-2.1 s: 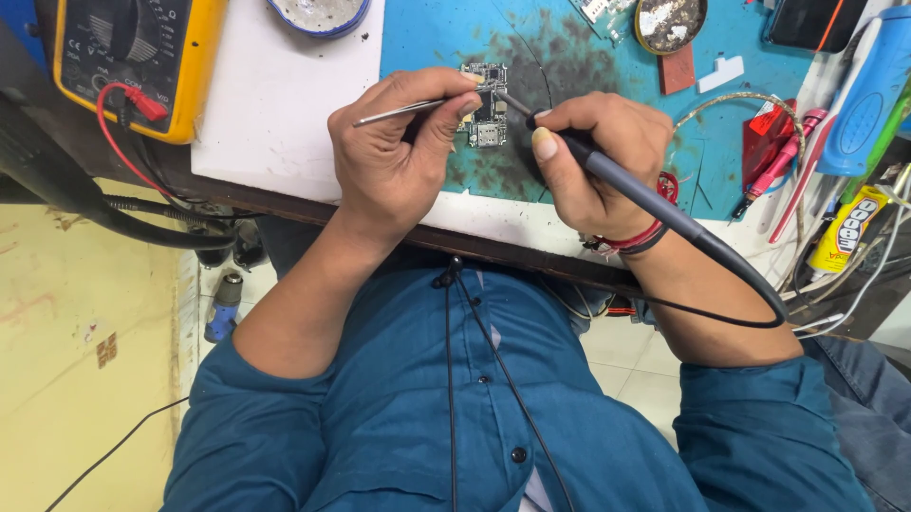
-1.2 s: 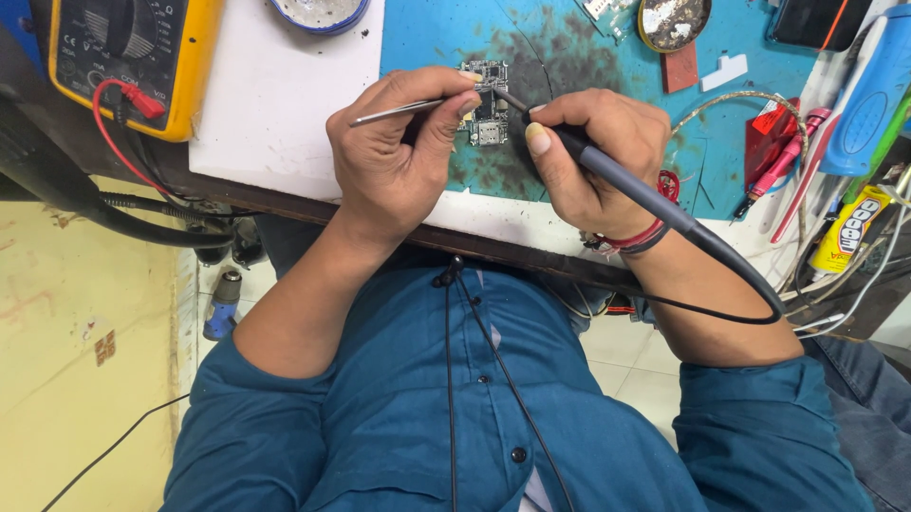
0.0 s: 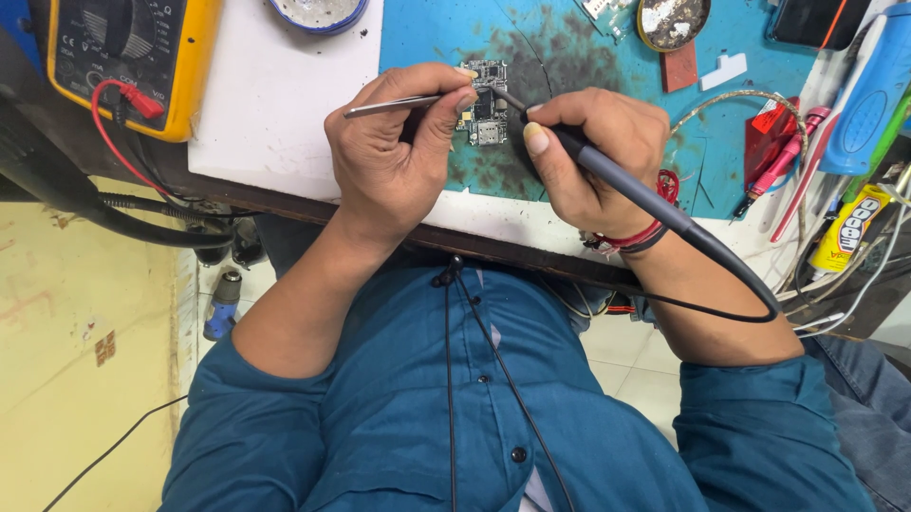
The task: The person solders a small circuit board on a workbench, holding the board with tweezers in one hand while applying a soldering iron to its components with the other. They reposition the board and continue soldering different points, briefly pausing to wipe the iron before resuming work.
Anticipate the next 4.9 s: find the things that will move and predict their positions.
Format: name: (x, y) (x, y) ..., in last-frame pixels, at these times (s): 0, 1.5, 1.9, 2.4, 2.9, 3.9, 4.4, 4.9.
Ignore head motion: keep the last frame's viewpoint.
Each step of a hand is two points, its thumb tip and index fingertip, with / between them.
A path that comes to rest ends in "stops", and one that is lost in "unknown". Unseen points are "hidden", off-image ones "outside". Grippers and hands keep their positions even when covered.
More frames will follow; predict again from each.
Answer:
metal tweezers: (408, 102) (387, 116) (407, 90) (415, 90) (411, 90) (410, 90) stops
soldering iron: (604, 168) (621, 144) (612, 178) (609, 178) (605, 180) (604, 182) stops
right hand: (533, 126)/(544, 120) (568, 96)/(594, 65) (542, 142)/(555, 136) (541, 141)/(554, 134) (541, 142)/(550, 135) (537, 145)/(546, 140) stops

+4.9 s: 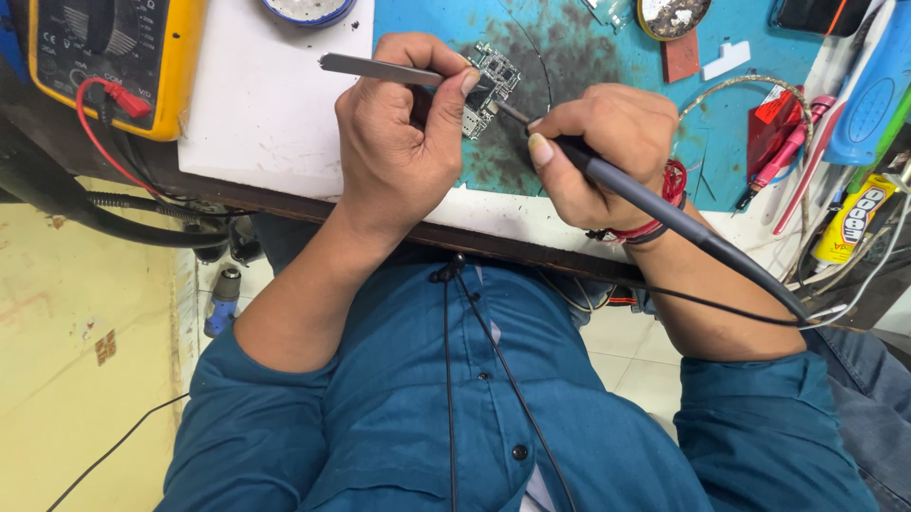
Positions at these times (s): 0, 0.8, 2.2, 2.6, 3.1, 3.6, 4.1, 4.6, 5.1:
right hand: (537, 135)/(549, 130) (540, 128)/(561, 124) stops

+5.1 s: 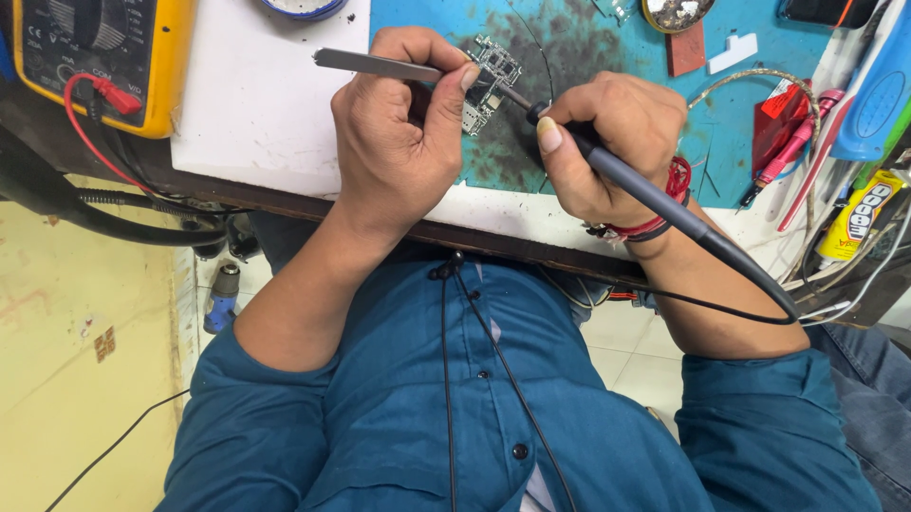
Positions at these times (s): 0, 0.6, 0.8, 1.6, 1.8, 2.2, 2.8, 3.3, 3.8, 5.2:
metal tweezers: (396, 70) (395, 68) (395, 68) (393, 71) (393, 71) (391, 71) (391, 69) (381, 74) (344, 107) outside
soldering iron: (608, 164) (605, 165) (605, 166) (603, 171) (601, 171) (600, 171) (607, 165) (608, 146) (613, 155) (515, 131)
small circuit board: (485, 84) (485, 84) (485, 84) (485, 84) (485, 84) (485, 84) (485, 84) (485, 84) (485, 84) (457, 106)
left hand: (470, 64)/(457, 68) (470, 62)/(457, 66) (470, 62)/(457, 66) (468, 64)/(455, 68) (467, 65)/(454, 69) (466, 64)/(453, 68) (468, 64)/(452, 68) (460, 68)/(443, 72) (421, 98)/(400, 85) outside
right hand: (546, 121)/(562, 121) (541, 125)/(558, 125) (540, 128)/(556, 125) (538, 129)/(552, 127) (537, 131)/(551, 128) (535, 130)/(553, 127) (541, 123)/(559, 120) (556, 93)/(572, 75) (568, 94)/(582, 83) (459, 130)/(486, 62)

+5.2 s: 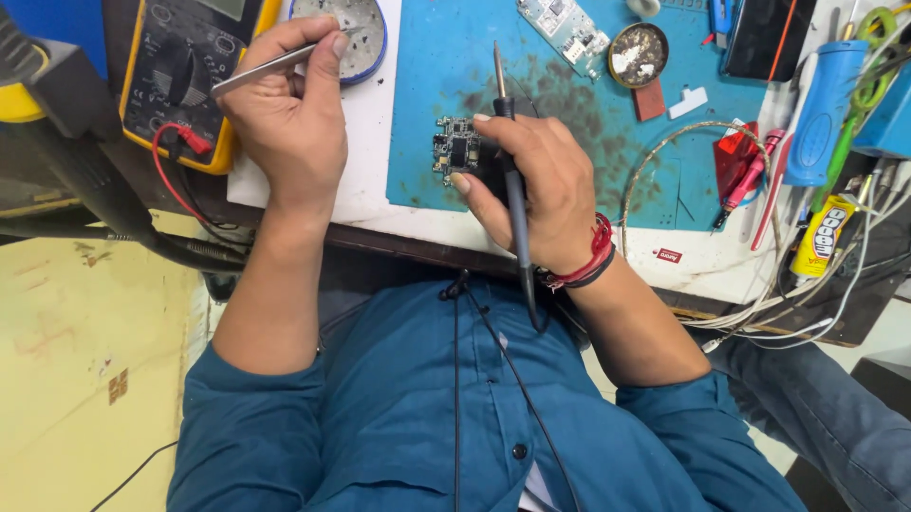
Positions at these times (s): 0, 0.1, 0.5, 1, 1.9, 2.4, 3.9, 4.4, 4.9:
metal tweezers: (279, 63) (274, 65) (233, 78) (393, 144) (403, 143) (397, 137) stops
soldering iron: (512, 174) (514, 176) (576, 173) (574, 209) (568, 216) (568, 215) (561, 222) (552, 232) (552, 231)
left hand: (339, 35)/(326, 23) (332, 37)/(319, 28) (307, 49)/(292, 38) (449, 133)/(437, 131) stops
right hand: (465, 174)/(486, 119) (464, 178)/(485, 124) (541, 141)/(560, 114) (531, 175)/(535, 168) (516, 179)/(525, 173) (518, 178)/(527, 175) (512, 194)/(531, 173) (509, 191)/(519, 190) (508, 189)/(518, 189)

